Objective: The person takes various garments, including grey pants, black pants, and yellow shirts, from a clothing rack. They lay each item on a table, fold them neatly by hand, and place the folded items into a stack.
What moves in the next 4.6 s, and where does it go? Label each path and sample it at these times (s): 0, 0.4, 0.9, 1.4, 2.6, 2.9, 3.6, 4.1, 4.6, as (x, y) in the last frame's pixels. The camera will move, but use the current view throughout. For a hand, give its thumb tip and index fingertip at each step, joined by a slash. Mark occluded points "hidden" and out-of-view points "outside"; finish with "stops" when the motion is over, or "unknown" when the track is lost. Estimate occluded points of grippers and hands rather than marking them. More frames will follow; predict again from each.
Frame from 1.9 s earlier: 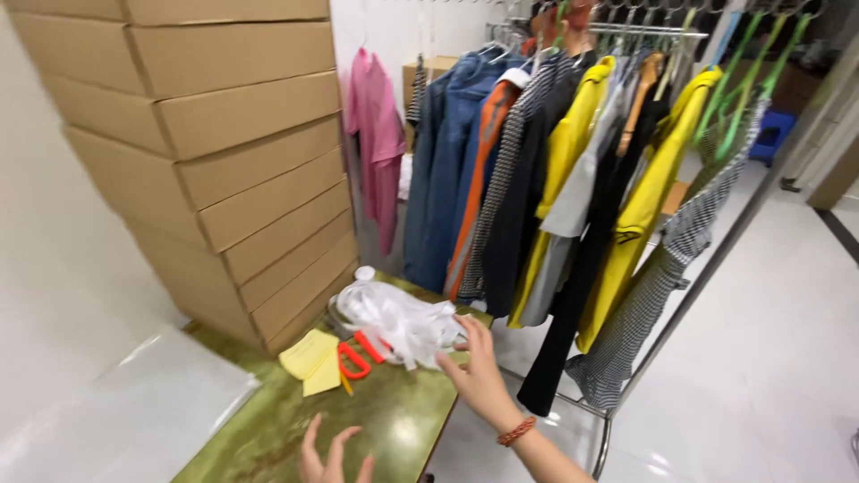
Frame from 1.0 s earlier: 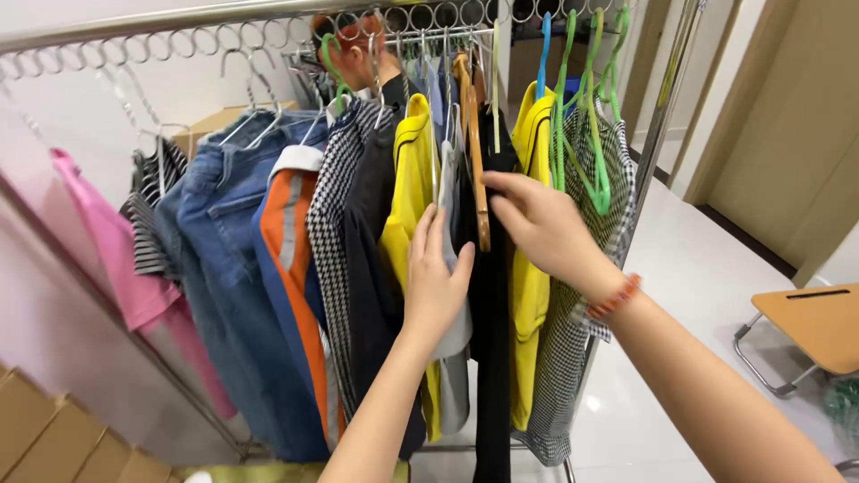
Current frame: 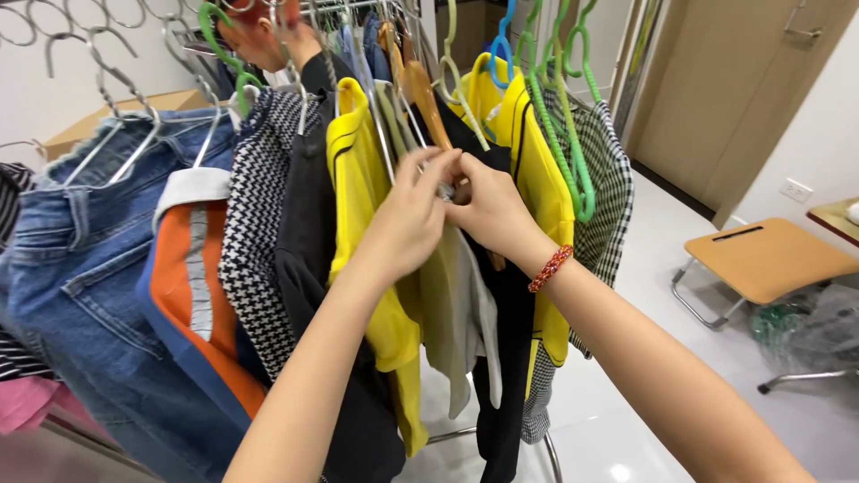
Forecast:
grey t-shirt: (463, 302) (469, 298) (465, 308) (484, 323) (487, 331) (492, 335) (522, 380) outside outside
silver wire hanger: (411, 121) (423, 131) (427, 136) (430, 130) (424, 106) (465, 129) hidden hidden hidden
left hand: (430, 203)/(450, 153) (464, 184)/(459, 158) (465, 201)/(449, 156) (496, 199)/(443, 143) (443, 98)/(451, 76) (474, 44)/(477, 44) outside unknown
right hand: (439, 207)/(449, 184) (459, 215)/(474, 212) (469, 251)/(489, 251) (502, 274)/(506, 264) (469, 216)/(495, 235) (471, 225)/(483, 231) (519, 325)/(555, 332) outside outside

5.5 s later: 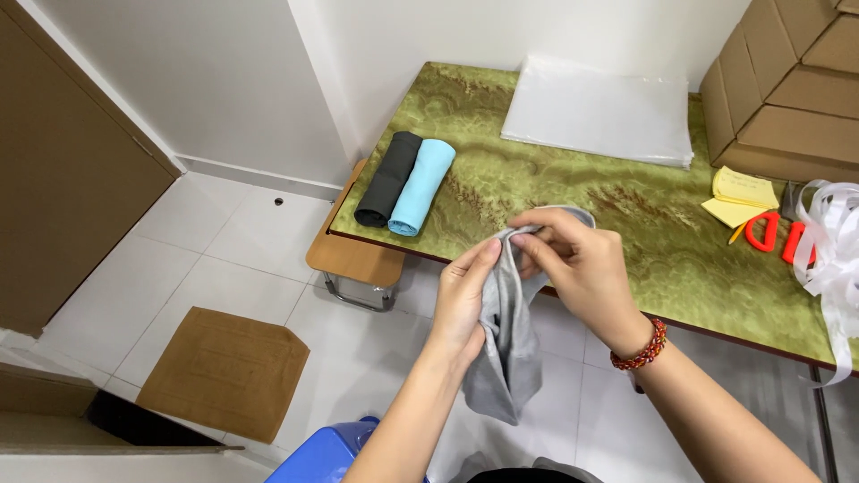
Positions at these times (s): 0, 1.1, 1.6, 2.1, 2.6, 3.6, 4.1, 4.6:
grey t-shirt: (510, 329) (561, 226) (629, 244) (636, 237) (619, 145) (574, 161) (586, 161) (590, 167)
left hand: (502, 240)/(509, 232) (509, 249)/(507, 244) (501, 260)/(494, 262) (470, 196)/(472, 193) (478, 70)/(459, 48) (488, 124)/(482, 127) (620, 135)/(606, 137) (561, 133)/(551, 124)
right hand: (518, 238)/(517, 210) (590, 90)/(594, 81) (742, 92)/(759, 86) (784, 123)/(802, 110) (717, 2)/outside (594, 114)/(600, 111) (594, 113)/(602, 115) (599, 110)/(609, 106)

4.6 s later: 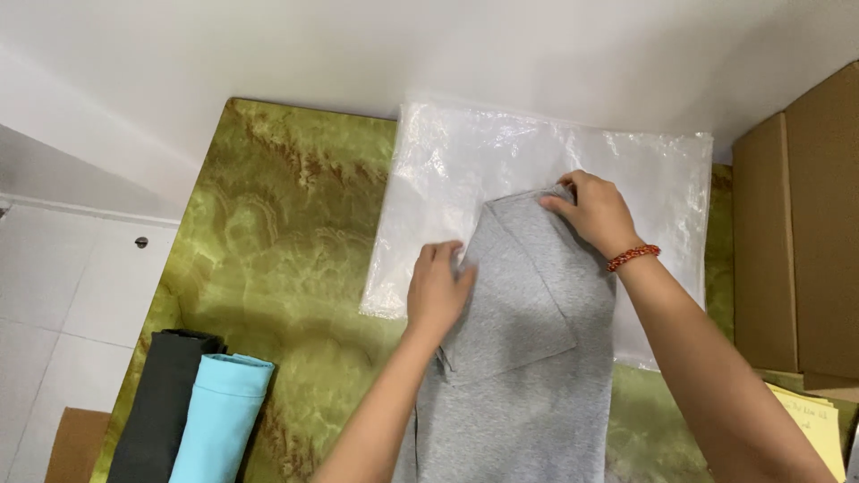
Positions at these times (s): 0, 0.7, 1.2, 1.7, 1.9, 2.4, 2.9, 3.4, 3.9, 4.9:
grey t-shirt: (523, 342) (510, 378) (511, 381) (507, 422) (503, 426) (501, 471) outside outside outside outside
left hand: (473, 274)/(456, 244) (449, 284)/(458, 285) (487, 268)/(494, 221) (485, 335)/(481, 322) (477, 321)/(480, 275) (474, 389)/(469, 370) (457, 389)/(453, 359) (455, 445)/(456, 400) (437, 420)/(456, 406) (436, 453)/(483, 470)
right hand: (543, 201)/(562, 186) (604, 318)/(588, 308) (587, 296)/(590, 268) (577, 377)/(586, 359) (579, 356)/(585, 312) (572, 410)/(580, 395) (571, 402)/(578, 376) (583, 468)/(586, 446) (578, 454)/(594, 431) outside/(617, 443)

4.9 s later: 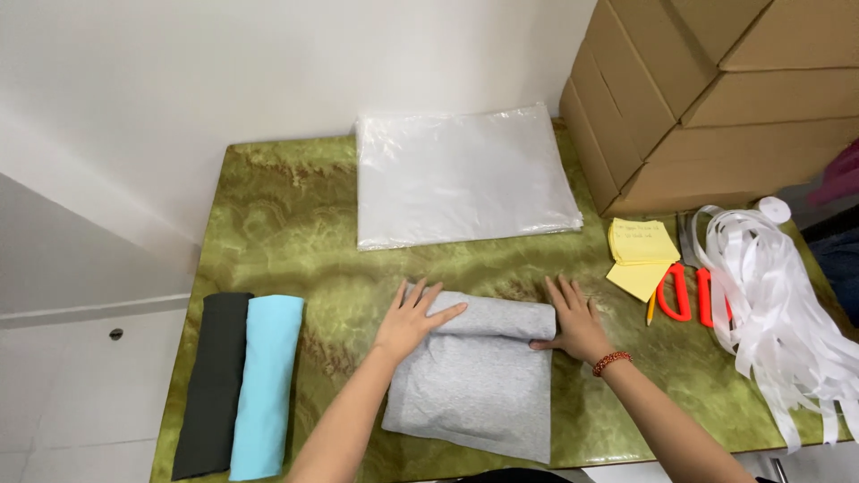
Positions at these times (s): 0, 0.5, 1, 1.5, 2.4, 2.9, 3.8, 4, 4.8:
grey t-shirt: (476, 365) (472, 362) (469, 381) (472, 399) (358, 369) (324, 375) stops
left hand: (434, 319)/(466, 307) (442, 335)/(449, 285) (439, 373)/(431, 334) (436, 409)/(422, 383) (371, 423)/(372, 395) outside outside/(258, 464) outside outside
right hand: (530, 350)/(547, 277) (526, 338)/(530, 324) (510, 379)/(525, 353) (525, 392)/(528, 381) (365, 379)/(373, 354) outside (394, 446)/(408, 398) (394, 441)/(408, 392) outside

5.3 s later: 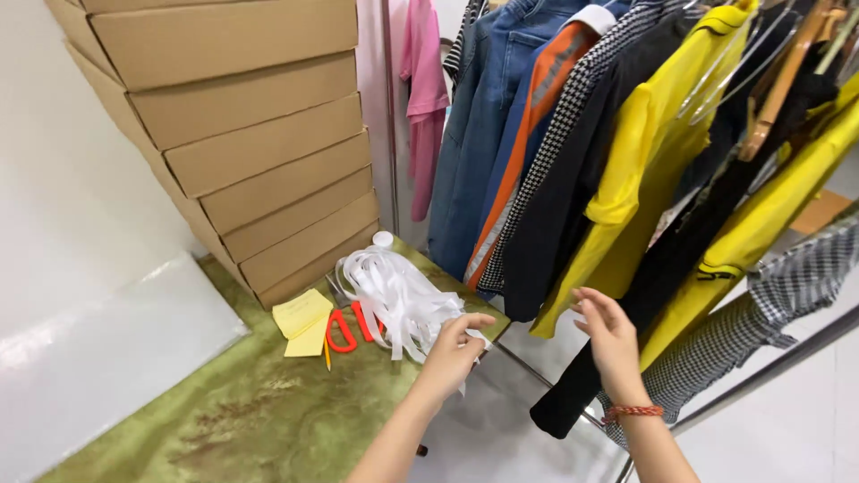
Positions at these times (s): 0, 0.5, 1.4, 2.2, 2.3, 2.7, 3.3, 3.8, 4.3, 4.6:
black drawstring shorts: (658, 288) (658, 288) (658, 288) (703, 263) (698, 263) (692, 269) (693, 303) (701, 323) (694, 322) (619, 348)
pale green plastic hanger: hidden hidden outside outside outside (855, 63) outside (825, 82) (840, 126) (840, 126)
left hand: (474, 344)/(494, 324) (480, 329)/(488, 317) (789, 176)/(795, 139) (836, 103)/outside (838, 99)/outside (845, 99)/outside (848, 26)/outside (808, 170)/(799, 115) (648, 355)/(657, 316) (586, 400)/(572, 364)
right hand: (580, 303)/(573, 292) (591, 251)/(593, 238) (808, 150)/outside (776, 157)/(825, 133) (765, 166)/(813, 132) (772, 200)/(789, 167) (820, 208)/(818, 181) (835, 203)/(841, 183) (815, 215)/(821, 187) (763, 262)/(768, 236)

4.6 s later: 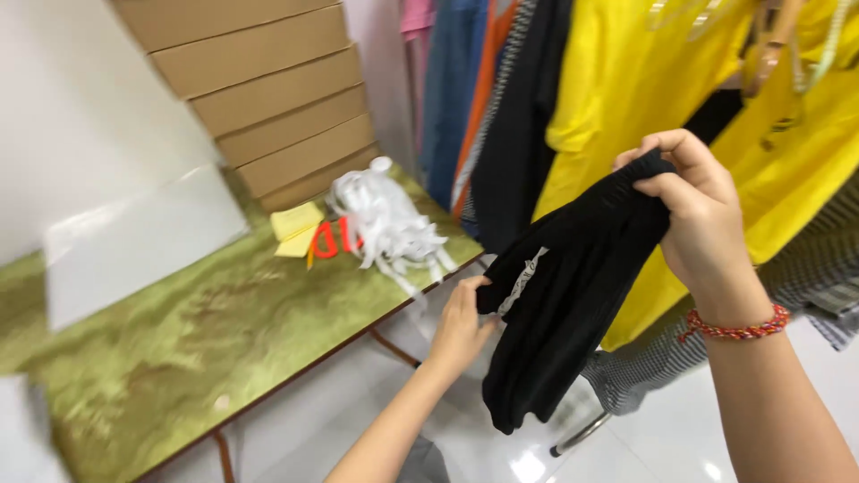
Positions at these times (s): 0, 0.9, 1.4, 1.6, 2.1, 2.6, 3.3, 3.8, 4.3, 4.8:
black drawstring shorts: (570, 288) (371, 344) (381, 335) (390, 340) (407, 360) (402, 339) (403, 304) (417, 277) (348, 278) (215, 294)
left hand: (497, 319)/(486, 285) (200, 359)/(203, 341) (201, 358)/(194, 359) (275, 313)/(269, 304) (392, 293)/(383, 282) (361, 303)/(384, 278) (319, 372)/(347, 371) (319, 382)/(311, 362) (239, 415)/(236, 411) (114, 429)/(117, 422)
right hand: (640, 184)/(646, 155) (427, 260)/(444, 246) (487, 241)/(498, 240) (456, 242)/(453, 251) (395, 270)/(394, 260) (393, 297)/(404, 234) (391, 195)/(395, 174) (441, 163)/(440, 133) (346, 176)/(348, 160) (105, 119)/(107, 105)

